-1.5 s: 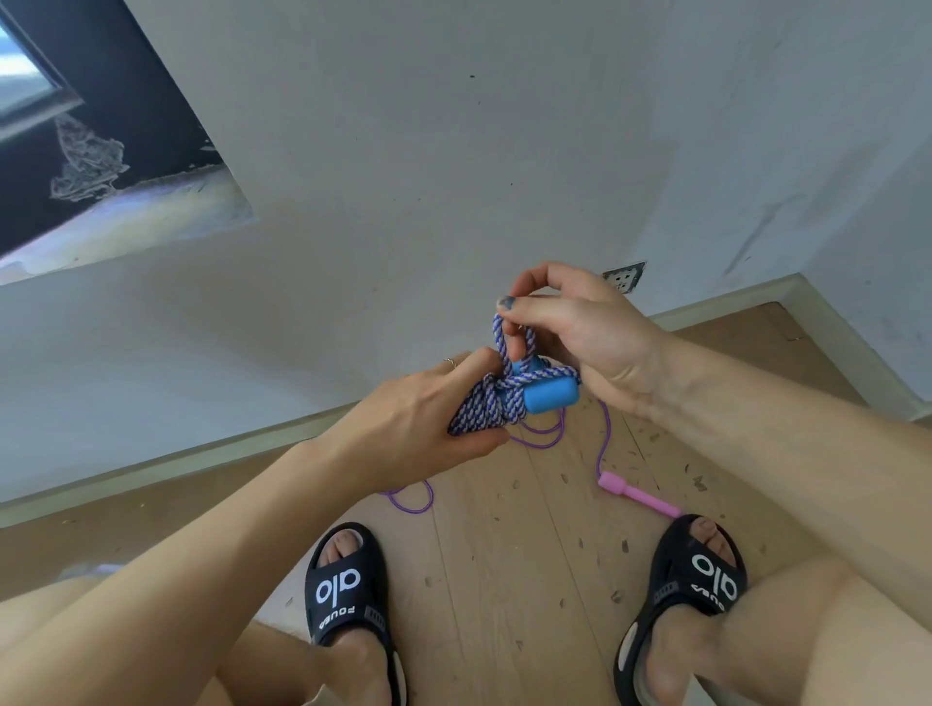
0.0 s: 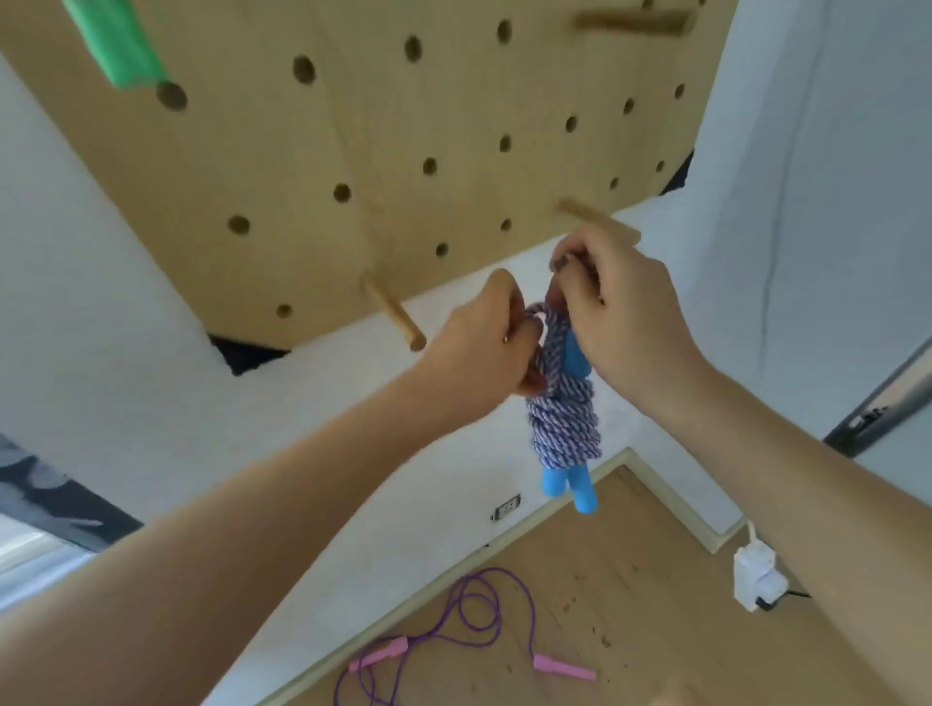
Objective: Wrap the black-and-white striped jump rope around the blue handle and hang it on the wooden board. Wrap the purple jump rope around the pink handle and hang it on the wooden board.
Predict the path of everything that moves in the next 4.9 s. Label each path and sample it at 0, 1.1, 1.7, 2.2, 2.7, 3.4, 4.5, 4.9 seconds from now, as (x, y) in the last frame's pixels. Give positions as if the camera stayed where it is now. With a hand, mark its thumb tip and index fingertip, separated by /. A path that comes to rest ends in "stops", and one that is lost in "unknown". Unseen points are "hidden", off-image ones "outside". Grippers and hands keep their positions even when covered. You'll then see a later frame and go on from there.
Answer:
striped jump rope with blue handles: (564, 408) outside outside outside outside hidden hidden hidden
left hand: (532, 313)/(520, 320) outside outside outside outside (486, 528)/(489, 515) (453, 676)/(452, 646) (467, 679)/(459, 627)
right hand: (562, 266)/(548, 275) outside outside outside outside (556, 515)/(549, 510) (495, 667)/(485, 640) (453, 633)/(456, 647)

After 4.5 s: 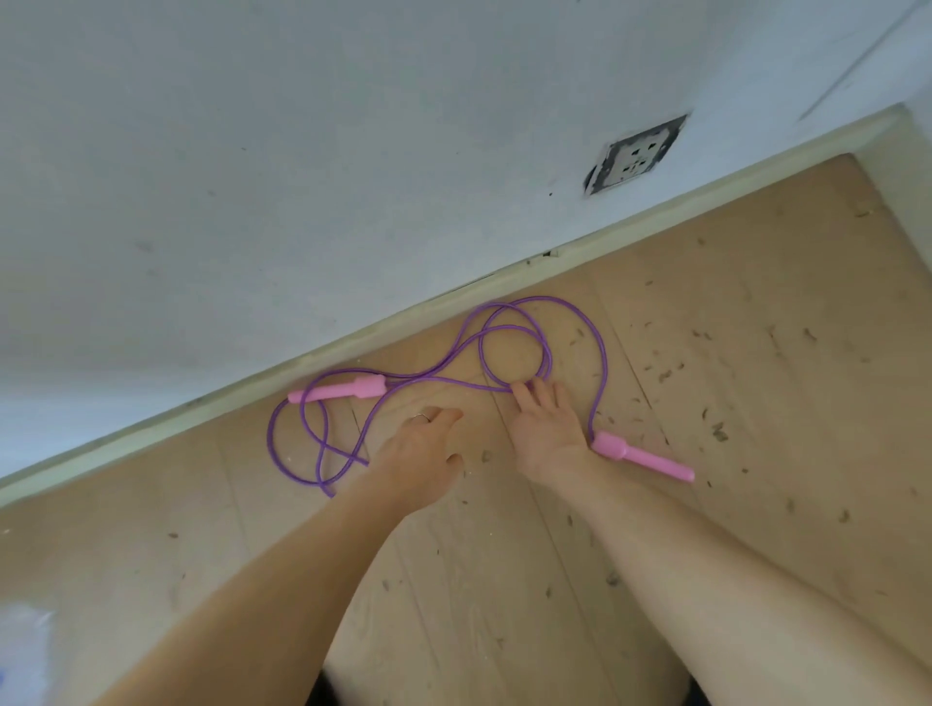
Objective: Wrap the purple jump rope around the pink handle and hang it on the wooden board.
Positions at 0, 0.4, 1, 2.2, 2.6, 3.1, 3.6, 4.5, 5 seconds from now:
purple jump rope with pink handles: (459, 371) (465, 404) (449, 512) (459, 473) (448, 455) (443, 487) (447, 515) (444, 519) (424, 639)
left hand: (455, 451)/(458, 405) (485, 485)/(481, 389) (125, 411)/(142, 512) (342, 401)/(245, 443) (234, 377)/(143, 420) (226, 386)/(115, 429) (221, 410)/(105, 480) (205, 587)/(105, 537) unknown
right hand: (527, 443)/(514, 402) (467, 401)/(469, 429) (593, 562)/(620, 591) (657, 435)/(695, 465) (593, 432)/(621, 442) (534, 433)/(565, 462) (511, 436)/(474, 429) (551, 496)/(544, 380) (230, 537)/(336, 593)

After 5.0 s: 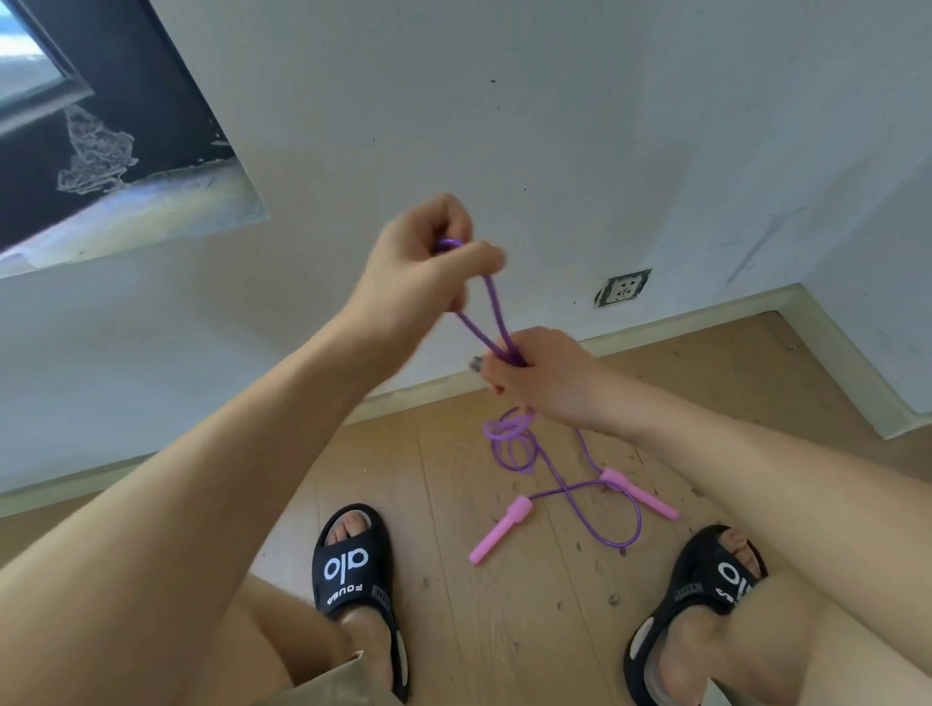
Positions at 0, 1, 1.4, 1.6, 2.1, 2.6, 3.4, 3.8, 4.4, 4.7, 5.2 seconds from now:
purple jump rope with pink handles: (521, 429) (563, 400) (541, 428) (536, 409) (499, 453) (489, 412) (481, 393) (481, 401) (497, 374) (507, 388) (509, 400)
left hand: (491, 270)/(452, 259) (366, 313)/(345, 341) (490, 368)/(477, 376) (430, 322)/(403, 337) (468, 348)/(437, 361) (492, 382)/(475, 381) (427, 335)/(398, 354) (485, 354)/(476, 381) (391, 323)/(384, 354) (351, 303)/(355, 334) (524, 360)/(474, 373)
right hand: (471, 356)/(498, 387) (554, 379)/(547, 363) (514, 389)/(489, 367) (538, 404)/(531, 386) (513, 393)/(497, 364) (489, 387)/(487, 374) (532, 376)/(558, 383) (503, 371)/(525, 393) (521, 388)/(515, 399) (524, 406)/(522, 411) (516, 336)/(515, 341)

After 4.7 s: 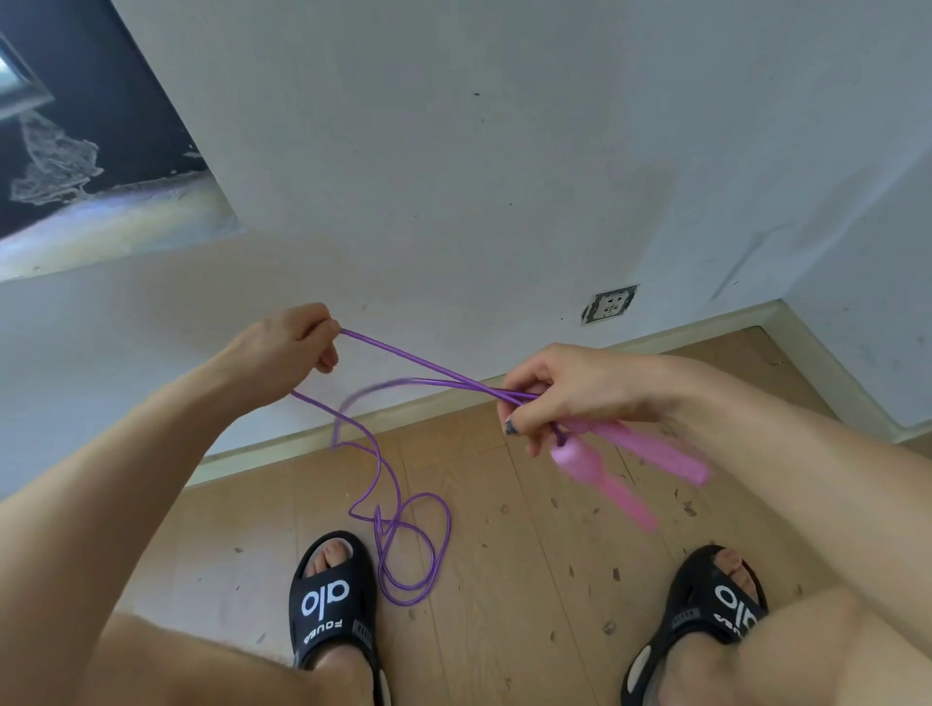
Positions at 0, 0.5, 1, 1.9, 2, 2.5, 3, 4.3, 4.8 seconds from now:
purple jump rope with pink handles: (495, 408) (497, 421) (496, 427) (490, 406) (490, 398) (495, 367) (473, 298) (537, 433) (436, 337)
left hand: (331, 320)/(334, 352) (512, 378)/(460, 393) (514, 457)/(491, 421) (460, 397)/(464, 374) (466, 392)/(461, 367) (455, 362)/(441, 351) (446, 332)/(425, 347) (493, 437)/(481, 419) (399, 348)/(390, 358)
right hand: (513, 427)/(511, 432) (503, 353)/(503, 359) (507, 359)/(485, 391) (480, 331)/(491, 372) (493, 320)/(489, 365) (524, 292)/(532, 343) (551, 267)/(525, 318) (491, 326)/(555, 368) (470, 402)/(497, 439)

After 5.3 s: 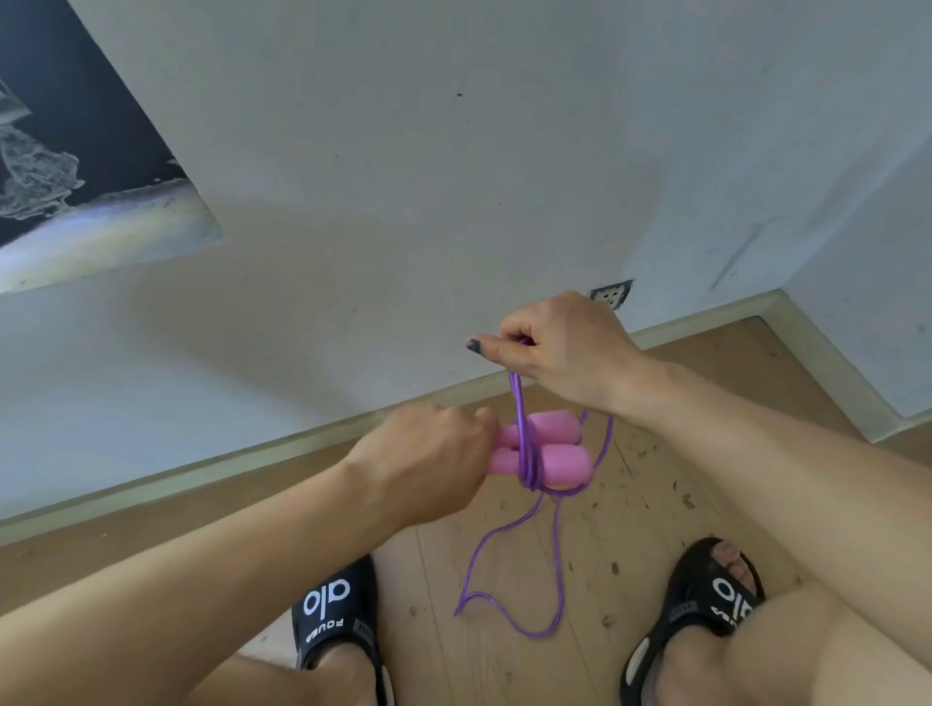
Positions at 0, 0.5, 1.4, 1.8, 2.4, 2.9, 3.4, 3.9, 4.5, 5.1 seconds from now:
purple jump rope with pink handles: (527, 451) (482, 337) (541, 463) (542, 422) (447, 407) (531, 467) (484, 391) (452, 413) (496, 431) (489, 465)
left hand: (483, 441)/(477, 432) (460, 360)/(440, 382) (500, 445)/(492, 432) (500, 444)/(488, 429) (410, 420)/(410, 420) (487, 457)/(483, 447) (445, 410)/(432, 377) (418, 412)/(410, 392) (456, 443)/(446, 411) (443, 440)/(433, 428)
right hand: (472, 335)/(540, 356) (504, 369)/(504, 410) (473, 356)/(530, 348) (483, 379)/(522, 401) (446, 432)/(501, 432) (459, 372)/(526, 369) (472, 416)/(480, 462) (448, 443)/(506, 430) (454, 346)/(520, 387) (420, 405)/(486, 412)

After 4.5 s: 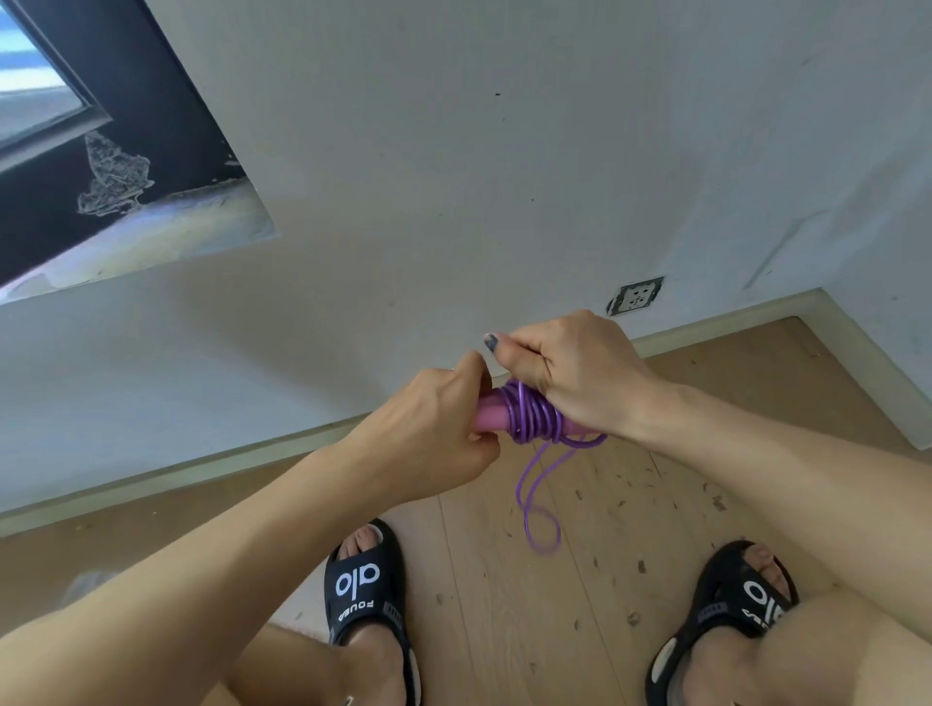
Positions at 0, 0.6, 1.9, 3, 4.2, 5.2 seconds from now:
purple jump rope with pink handles: (529, 416) (521, 449) (498, 432) (523, 424) (479, 350) (482, 359)
left hand: (490, 428)/(480, 397) (476, 425)/(467, 415) (440, 416)/(446, 424) (468, 418)/(472, 425) (433, 367)/(442, 382) (510, 382)/(491, 351)
right hand: (489, 334)/(553, 374) (457, 389)/(519, 398) (471, 360)/(537, 366) (491, 347)/(565, 363) (517, 307)/(495, 343) (547, 345)/(524, 332)

